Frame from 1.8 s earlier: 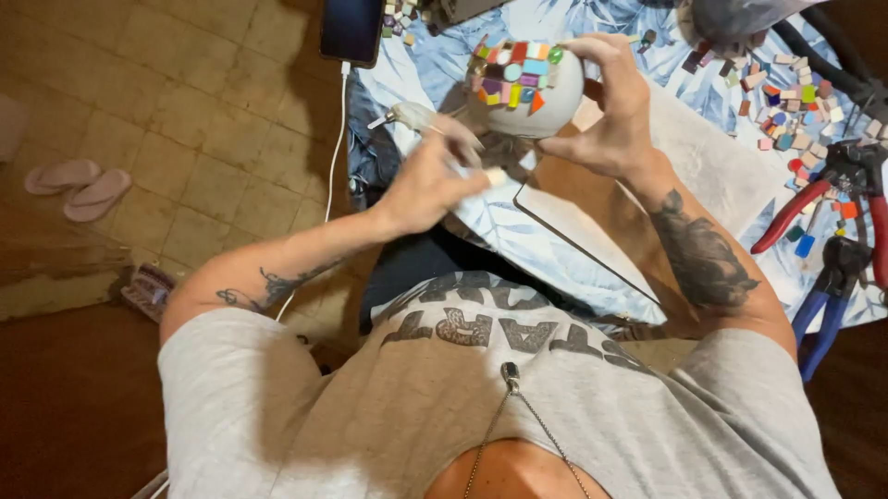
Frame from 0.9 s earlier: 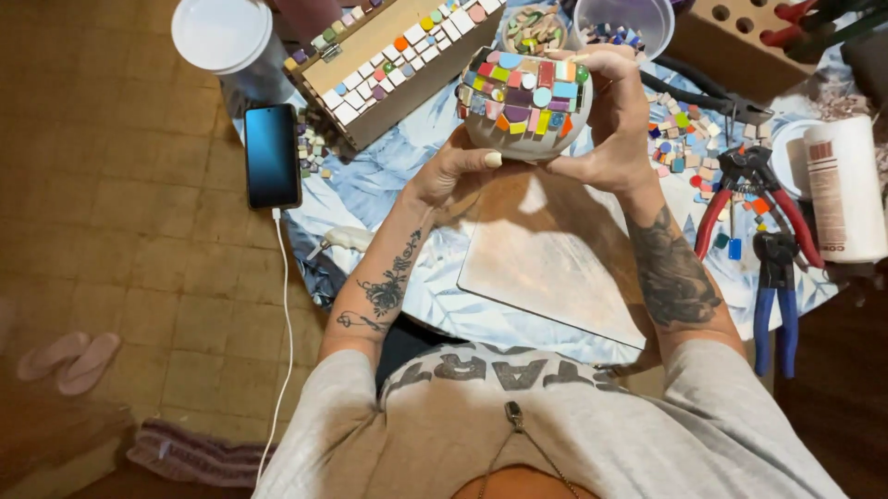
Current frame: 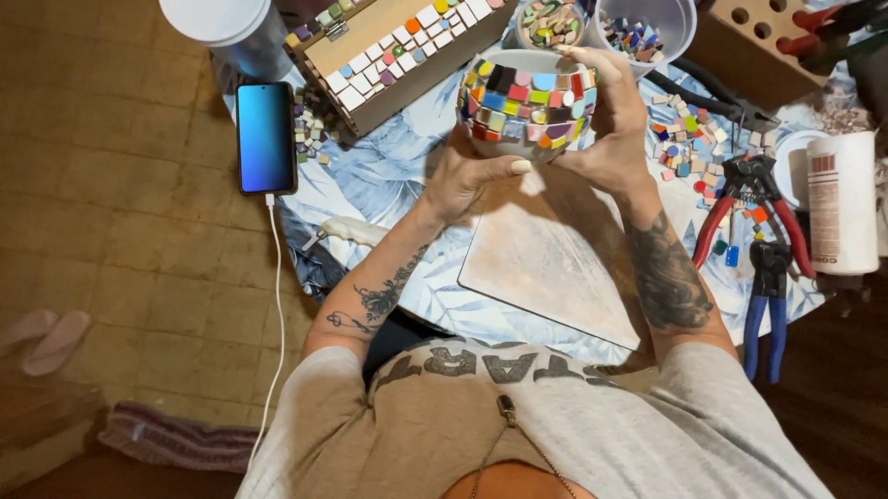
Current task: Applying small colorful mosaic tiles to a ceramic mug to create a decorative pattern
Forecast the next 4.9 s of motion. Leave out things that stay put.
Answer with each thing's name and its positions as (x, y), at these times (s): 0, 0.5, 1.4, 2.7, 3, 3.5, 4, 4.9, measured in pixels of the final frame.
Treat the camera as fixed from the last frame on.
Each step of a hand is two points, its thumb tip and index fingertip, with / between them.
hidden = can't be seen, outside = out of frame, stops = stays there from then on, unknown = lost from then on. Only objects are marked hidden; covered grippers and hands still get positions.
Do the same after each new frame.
mosaic-tiled gray ceramic pot: (527, 104) (504, 99) (499, 93) (505, 107) (506, 106) (507, 105) (511, 105) (516, 110)
left hand: (525, 165)/(531, 117) (479, 152)/(504, 98) (466, 144)/(500, 71) (470, 166)/(503, 98) (471, 165)/(502, 99) (470, 165)/(499, 95) (474, 161)/(510, 89) (479, 166)/(516, 102)
right hand: (530, 135)/(575, 50) (554, 237)/(580, 119) (522, 211)/(549, 110) (563, 140)/(590, 138) (563, 140)/(588, 136) (559, 139)/(587, 135) (568, 147)/(589, 137) (573, 151)/(574, 150)

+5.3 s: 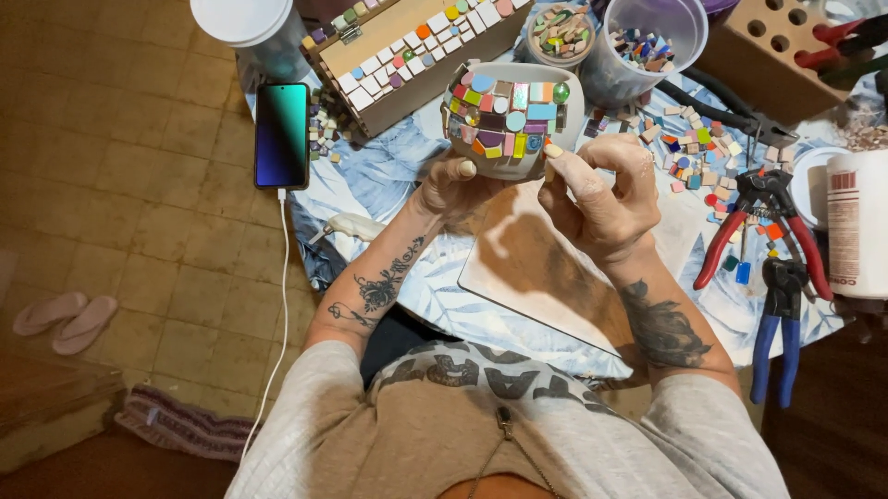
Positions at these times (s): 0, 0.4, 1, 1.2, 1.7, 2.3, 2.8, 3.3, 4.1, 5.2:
mosaic-tiled gray ceramic pot: (513, 119) (513, 119) (510, 120) (510, 118) (513, 120) (513, 117) (506, 104) (509, 120) (533, 139) (434, 163)
left hand: (476, 171)/(509, 112) (477, 171)/(511, 111) (471, 167)/(513, 105) (469, 163)/(511, 105) (469, 164)/(513, 105) (465, 152)/(530, 110) (464, 142)/(516, 110) (462, 163)/(525, 115) (473, 207)/(519, 167) (349, 249)/(344, 232)
right hand: (553, 161)/(554, 157) (550, 158)/(554, 157) (577, 161)/(578, 157) (554, 171)/(558, 166) (548, 169)/(550, 156) (585, 151)/(595, 123) (532, 186)/(533, 146) (517, 184)/(579, 89) (516, 198)/(555, 118) (439, 209)/(440, 154)

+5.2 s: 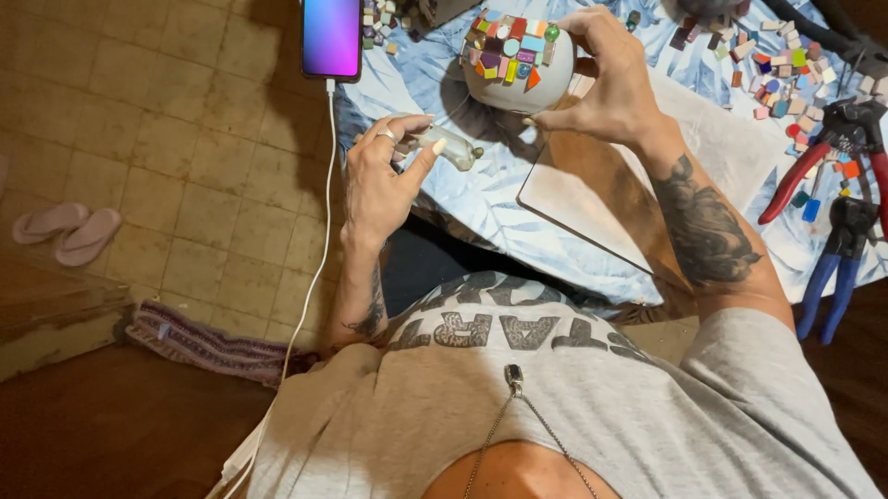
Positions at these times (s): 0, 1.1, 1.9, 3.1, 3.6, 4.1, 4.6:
mosaic-tiled gray ceramic pot: (518, 61) (517, 51) (506, 77) stops
left hand: (437, 143)/(431, 123) (450, 146)/(442, 124) (581, 202)/(597, 177) (715, 171)/(730, 160) (723, 153)/(734, 152) (710, 158)/(718, 163) (703, 155)/(709, 161)
right hand: (533, 108)/(553, 35) (510, 97)/(549, 55) (613, 141)/(642, 86) (839, 69)/(841, 56) (842, 61)/(850, 30) (816, 58)/(817, 29) (813, 16)/(832, 15)

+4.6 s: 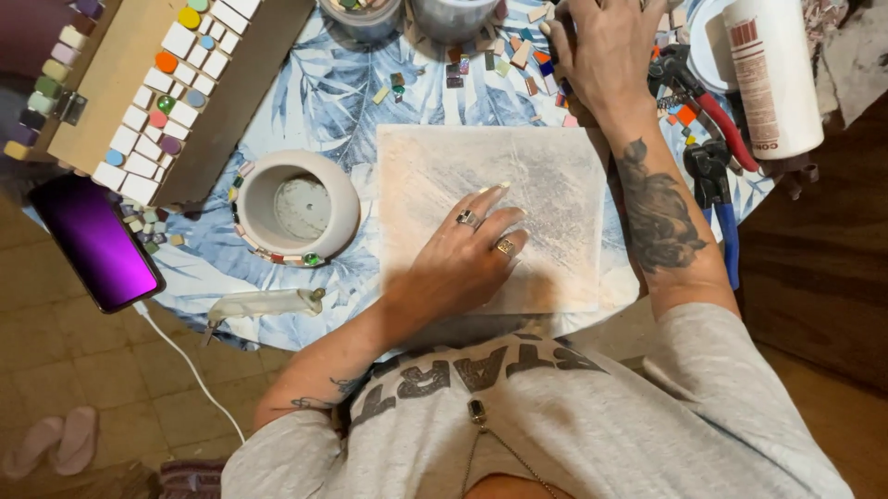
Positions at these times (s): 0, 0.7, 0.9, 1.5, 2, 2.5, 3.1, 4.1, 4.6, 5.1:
small teal mosaic tile: hidden (527, 143) (507, 210) (457, 331) (450, 354) (446, 359) hidden hidden hidden hidden
left hand: (502, 238)/(511, 241) (504, 229)/(492, 174) (486, 241)/(490, 195) (440, 342)/(452, 326) (439, 359)/(446, 344) (441, 363)/(441, 355) (492, 384)/(487, 325) (500, 388)/(489, 318) (499, 392)/(489, 319) (496, 389)/(485, 327)
right hand: (558, 10)/(572, 9) (538, 138)/(533, 153) (518, 207)/(522, 222) (455, 321)/(462, 333) (445, 351)/(455, 363) (445, 368)/(461, 384) (534, 306)/(553, 315) unknown

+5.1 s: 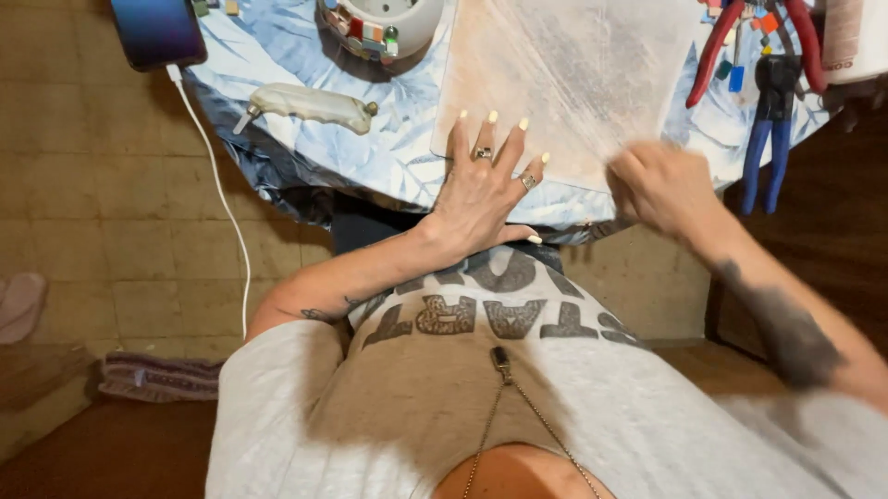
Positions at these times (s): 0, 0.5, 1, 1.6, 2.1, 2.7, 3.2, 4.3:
small teal mosaic tile: hidden hidden (623, 180) (601, 175) (590, 181) hidden hidden hidden
left hand: (534, 238)/(542, 161) (535, 241)/(542, 156) (571, 195)/(573, 141) (593, 183)/(585, 172) (578, 186)/(591, 174) (566, 215)/(573, 140) (557, 222)/(568, 140) (550, 234)/(566, 147)
right hand: (620, 176)/(625, 174) (518, 28)/(529, 31) (635, 183)/(630, 199) (618, 172)/(611, 188) (598, 170)/(598, 199) (619, 181)/(634, 188) unknown

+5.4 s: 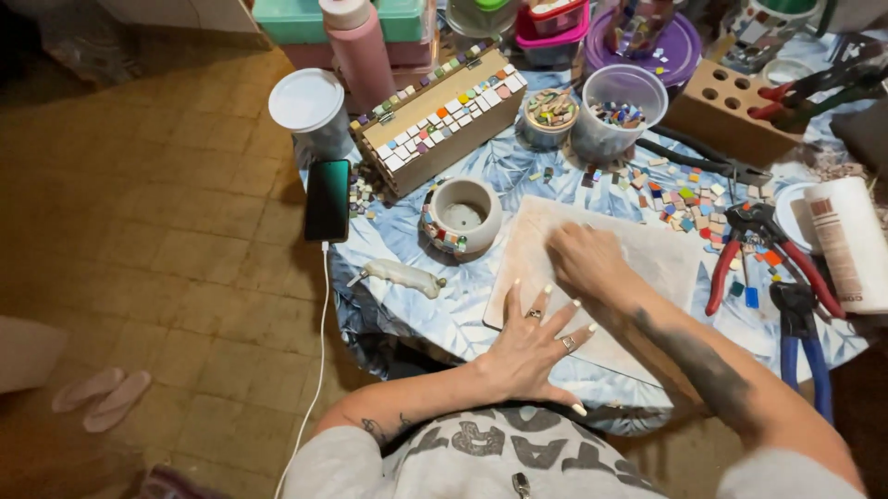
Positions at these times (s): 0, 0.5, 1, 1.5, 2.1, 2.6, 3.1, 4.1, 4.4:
right hand: (559, 254)/(562, 253) (576, 265)/(584, 266) (642, 365)/(650, 369) (579, 275)/(585, 277) (537, 226)/(546, 226) (600, 301)/(606, 303) (645, 348)/(652, 356) (567, 256)/(574, 256) (615, 321)/(620, 315)

